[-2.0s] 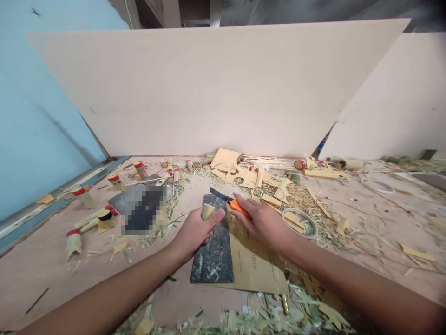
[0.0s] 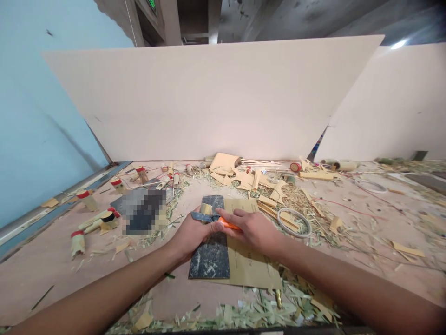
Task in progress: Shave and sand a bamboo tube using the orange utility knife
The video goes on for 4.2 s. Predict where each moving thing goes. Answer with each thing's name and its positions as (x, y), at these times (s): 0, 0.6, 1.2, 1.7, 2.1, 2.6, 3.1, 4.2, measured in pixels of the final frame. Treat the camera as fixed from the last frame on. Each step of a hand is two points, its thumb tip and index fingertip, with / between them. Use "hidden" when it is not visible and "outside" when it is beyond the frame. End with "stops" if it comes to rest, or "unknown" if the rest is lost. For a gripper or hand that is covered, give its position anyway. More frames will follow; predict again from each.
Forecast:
short bamboo tube: (206, 211) (204, 209) (215, 227) (230, 248) (201, 239) (194, 240) (198, 236) (202, 241)
orange utility knife: (221, 221) (225, 201) (235, 196) (233, 208) (231, 206) (229, 215) (219, 241) (228, 205)
left hand: (229, 222)/(216, 218) (221, 205)/(210, 215) (227, 224)/(219, 208) (242, 244)/(236, 227) (218, 240)/(211, 223) (205, 231)/(207, 229) (220, 238)/(214, 230) (212, 237)/(214, 235)
right hand: (223, 228)/(217, 210) (228, 210)/(227, 194) (237, 204)/(237, 198) (235, 211)/(240, 215) (231, 215)/(233, 214) (229, 229)/(230, 222) (223, 258)/(215, 226) (233, 218)/(230, 192)

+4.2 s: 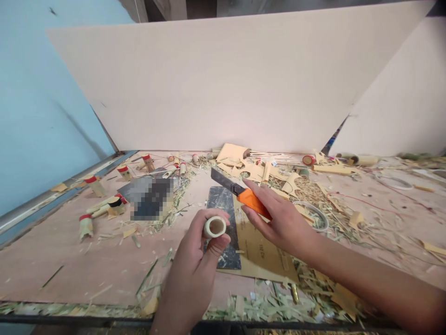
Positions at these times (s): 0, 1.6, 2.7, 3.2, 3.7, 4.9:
short bamboo tube: (215, 229) (208, 229) (205, 228) (212, 229) hidden (212, 226)
orange utility knife: (241, 194) (240, 199) (232, 214) (234, 235) (239, 218) (244, 204)
left hand: (226, 226)/(226, 224) (231, 223)/(220, 224) (227, 219)/(218, 229) (242, 235)/(230, 232) unknown
right hand: (247, 207)/(243, 180) (243, 214)/(236, 192) (237, 228)/(230, 198) (244, 249)/(226, 217) (242, 232)/(231, 201) (246, 218)/(240, 192)

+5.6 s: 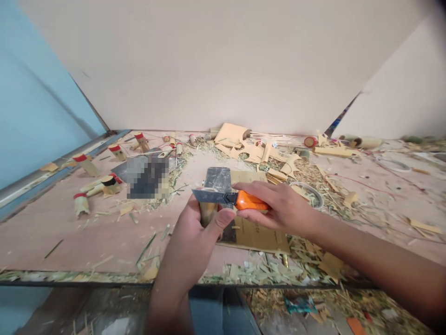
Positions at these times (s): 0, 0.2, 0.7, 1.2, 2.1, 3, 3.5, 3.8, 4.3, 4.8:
short bamboo tube: (208, 211) (210, 201) (208, 207) (205, 207) (207, 205) (204, 203) (210, 202) (205, 203) (208, 202) (202, 209)
orange utility knife: (237, 199) (234, 209) (230, 193) (234, 195) (237, 182) (237, 187) (232, 211) (243, 174) (232, 209) (227, 203)
left hand: (231, 203)/(222, 206) (239, 210)/(223, 203) (227, 195)/(214, 220) (230, 198)/(215, 201) (232, 200)/(217, 202) (227, 197)/(216, 200) (242, 211)/(224, 206) (227, 193)/(215, 215) (242, 209)/(223, 206) (226, 199)/(213, 210)
right hand: (242, 215)/(235, 188) (242, 224)/(229, 194) (234, 208)/(231, 179) (241, 208)/(230, 179) (240, 199)/(236, 168) (239, 203)/(234, 172) (239, 224)/(223, 193) (243, 192)/(242, 161) (241, 222)/(226, 191) (233, 214)/(225, 183)

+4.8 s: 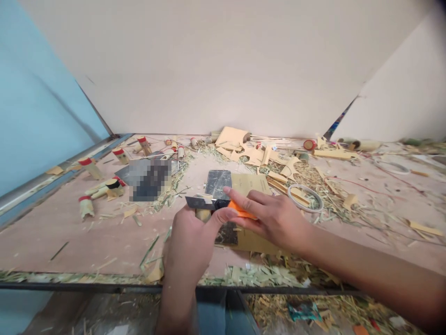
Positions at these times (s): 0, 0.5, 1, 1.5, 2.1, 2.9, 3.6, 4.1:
short bamboo tube: (203, 211) (206, 209) (209, 208) (210, 213) (213, 209) stops
orange utility knife: (229, 206) (237, 197) (230, 209) (236, 201) (246, 173) (238, 209) (233, 210) (243, 179)
left hand: (227, 201)/(215, 213) (227, 201)/(218, 206) (235, 208)/(221, 207) (235, 204)/(219, 203) (239, 200)/(224, 216) (242, 210)/(228, 204) (236, 208)/(223, 211) (236, 201)/(225, 212)
right hand: (234, 216)/(226, 187) (242, 211)/(233, 181) (237, 222)/(227, 193) (241, 213)/(231, 185) (247, 187)/(247, 157) (246, 225)/(228, 193) (238, 220)/(228, 191) (244, 190)/(241, 170)

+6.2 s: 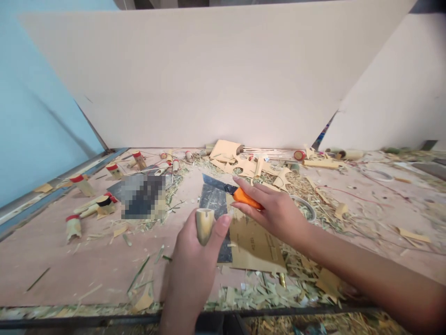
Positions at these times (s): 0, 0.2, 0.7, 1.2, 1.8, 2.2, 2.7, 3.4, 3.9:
short bamboo tube: (204, 225) (202, 223) (204, 224) (203, 225) (202, 225) (201, 220) (205, 223) (205, 218) (217, 226)
orange utility knife: (235, 192) (233, 201) (230, 222) (232, 210) (226, 203) (235, 201) (227, 222) (228, 225) (236, 187)
left hand: (228, 212)/(219, 230) (218, 210)/(216, 228) (235, 223)/(218, 223) (227, 217)/(215, 221) (223, 214)/(211, 232) (221, 214)/(212, 212) (234, 221)/(219, 219) (236, 222)/(221, 217) (233, 215)/(222, 232)
right hand: (236, 207)/(233, 179) (237, 214)/(229, 185) (236, 238)/(220, 207) (236, 223)/(226, 191) (231, 221)/(225, 190) (238, 216)/(230, 186) (232, 237)/(217, 208) (234, 237)/(219, 207) (237, 203)/(236, 173)

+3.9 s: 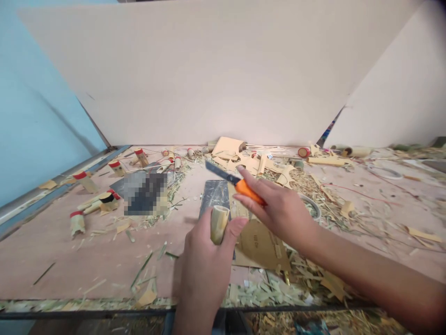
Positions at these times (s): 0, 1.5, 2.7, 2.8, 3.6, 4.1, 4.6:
short bamboo tube: (219, 224) (209, 215) (205, 223) (204, 224) (203, 231) (200, 216) (205, 222)
orange utility knife: (238, 184) (232, 220) (228, 218) (228, 211) (228, 218) (239, 196) (233, 211)
left hand: (235, 212)/(224, 230) (235, 214)/(223, 210) (232, 216)/(218, 216) (227, 212)/(216, 220) (232, 221)/(221, 226) (213, 204)/(215, 220) (221, 213)/(218, 204)
right hand: (239, 200)/(238, 170) (240, 234)/(224, 201) (235, 234)/(222, 201) (235, 223)/(227, 190) (234, 236)/(222, 201) (242, 209)/(233, 179) (239, 227)/(225, 195)

